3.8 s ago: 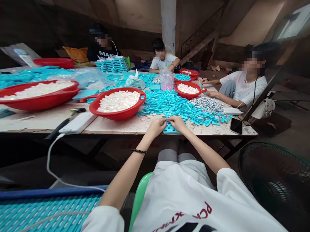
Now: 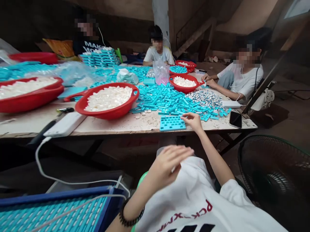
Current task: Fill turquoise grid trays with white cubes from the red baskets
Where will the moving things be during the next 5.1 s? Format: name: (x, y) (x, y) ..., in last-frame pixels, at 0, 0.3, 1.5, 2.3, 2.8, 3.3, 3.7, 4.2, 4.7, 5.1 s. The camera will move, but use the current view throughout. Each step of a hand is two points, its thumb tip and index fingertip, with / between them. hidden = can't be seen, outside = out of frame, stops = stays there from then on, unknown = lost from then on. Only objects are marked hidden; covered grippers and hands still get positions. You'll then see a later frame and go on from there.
left hand: (179, 164)/(194, 155) (170, 140)/(175, 127) outside unknown
right hand: (181, 117)/(182, 117) (167, 117)/(167, 117) (207, 105)/(207, 104) (205, 103)/(207, 103) (183, 106)/(183, 106) (167, 119)/(165, 118) stops

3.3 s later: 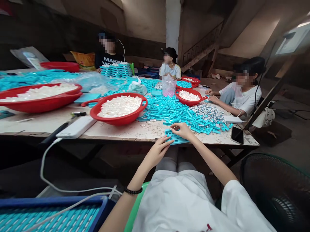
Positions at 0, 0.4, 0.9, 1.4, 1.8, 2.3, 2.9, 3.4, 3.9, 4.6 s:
small white cube: hidden hidden hidden (147, 125) (148, 124) (171, 128) hidden hidden hidden hidden
left hand: (169, 146)/(175, 141) (148, 130)/(150, 126) (146, 125)/(148, 125) (150, 126)/(148, 125) (152, 125)/(150, 124) (172, 128)/(172, 128) (173, 130)/(173, 129) (173, 131)/(173, 129) (174, 131)/(174, 130) (172, 130)/(172, 129)
right hand: (171, 130)/(170, 129) (173, 131)/(171, 131) (171, 131)/(169, 131) (171, 131)/(170, 131) (171, 131)/(169, 130) (177, 128)/(170, 126) (177, 130)/(169, 130) (178, 131)/(169, 131) (178, 133)/(169, 132) (210, 119)/(208, 117)

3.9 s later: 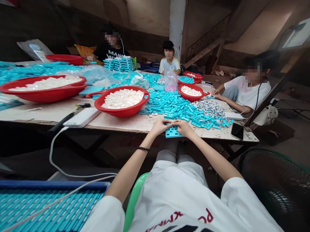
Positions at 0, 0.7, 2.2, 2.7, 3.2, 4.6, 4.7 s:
left hand: (174, 125)/(174, 123) (172, 123)/(172, 123) (172, 123)/(173, 122) (172, 123)/(173, 122) (172, 123)/(173, 122) (166, 117)/(167, 116) (173, 119)/(173, 119)
right hand: (178, 126)/(169, 125) (210, 114)/(209, 112) unknown

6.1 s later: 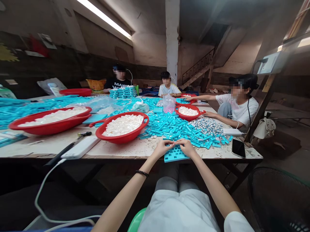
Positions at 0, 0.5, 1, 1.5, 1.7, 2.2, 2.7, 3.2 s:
right hand: (181, 145)/(173, 146) (181, 146)/(173, 145) (181, 147)/(173, 146) (181, 147)/(172, 148) (181, 147)/(172, 148) (181, 147)/(172, 147) (197, 133)/(194, 131) (205, 133)/(204, 132)

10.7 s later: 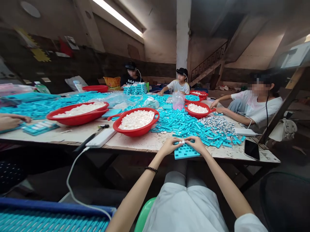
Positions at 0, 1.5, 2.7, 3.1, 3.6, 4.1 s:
left hand: (184, 145)/(184, 143) (165, 133)/(166, 135) (186, 145)/(188, 140) (187, 144)/(189, 141) (187, 144)/(187, 140) (189, 149)/(191, 142)

